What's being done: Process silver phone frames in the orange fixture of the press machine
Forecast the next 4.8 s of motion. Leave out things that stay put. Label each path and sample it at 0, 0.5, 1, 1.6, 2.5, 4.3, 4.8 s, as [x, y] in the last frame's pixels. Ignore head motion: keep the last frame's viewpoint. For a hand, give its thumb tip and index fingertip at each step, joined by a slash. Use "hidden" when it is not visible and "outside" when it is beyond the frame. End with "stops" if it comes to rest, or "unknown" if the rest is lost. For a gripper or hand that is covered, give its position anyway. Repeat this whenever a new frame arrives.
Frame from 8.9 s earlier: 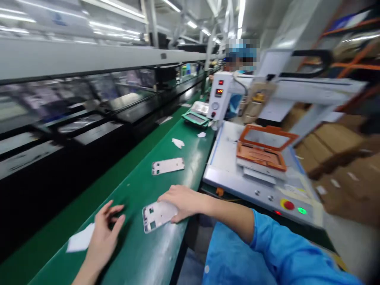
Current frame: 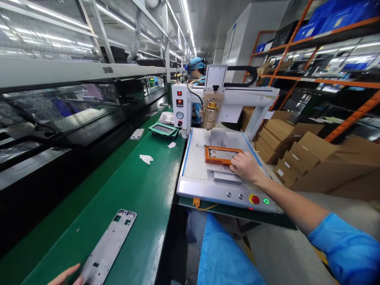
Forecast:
silver phone frame: [224, 155] [222, 156] [189, 165] [141, 179] [145, 174] stops
silver phone frame: [109, 247] [109, 247] [109, 247] [109, 247] [221, 153] [216, 154] [215, 154]
orange hinged fixture lid: [226, 155] [225, 139] stops
right hand: [232, 162]/[237, 166] [226, 160]/[230, 152] unknown

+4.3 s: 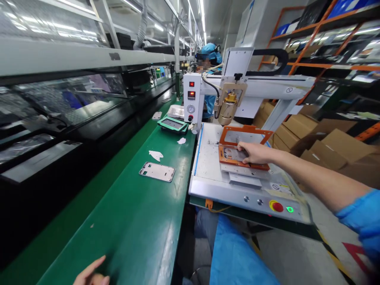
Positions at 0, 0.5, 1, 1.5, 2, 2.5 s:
silver phone frame: [157, 171] [157, 171] [157, 171] [160, 170] [108, 161] [108, 161]
right hand: [243, 160]/[241, 151] [277, 185]/[283, 185] [291, 208]/[310, 206] [162, 179]/[169, 161] [125, 186]/[124, 176] [131, 216]/[128, 208]

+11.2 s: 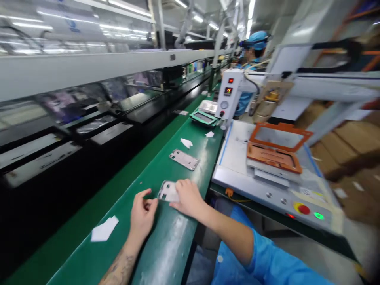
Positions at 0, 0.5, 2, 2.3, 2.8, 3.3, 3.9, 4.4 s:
silver phone frame: [172, 192] [267, 151] [274, 139] stops
silver phone frame: hidden hidden hidden [45, 228] [45, 228] [45, 228] [61, 215] [99, 194]
left hand: [156, 197]/[151, 190] [160, 195]/[150, 188] [165, 203]/[156, 193] [162, 199]/[158, 190] [160, 200]/[159, 188] [139, 195]/[136, 186] [85, 207]/[61, 215] [102, 203]/[69, 194]
right hand: [169, 206]/[176, 190] [269, 159]/[278, 151] [329, 222]/[345, 222] [233, 185]/[238, 186] [168, 165]/[169, 163] [167, 165]/[168, 161] [171, 183]/[169, 175] [172, 181]/[170, 174]

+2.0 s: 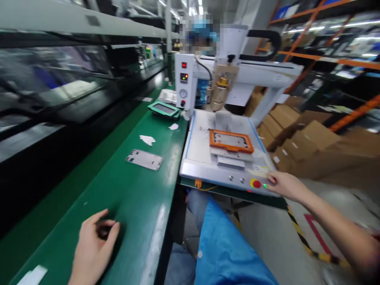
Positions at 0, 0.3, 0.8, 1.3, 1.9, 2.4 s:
left hand: [119, 223]/[107, 212] [115, 219]/[109, 208] [112, 221]/[108, 207] [75, 227]/[68, 216] outside outside
right hand: [269, 186]/[278, 183] [196, 177]/[201, 177] [123, 171]/[124, 168] [123, 171]/[124, 166] [128, 194]/[125, 184] [129, 191]/[126, 182]

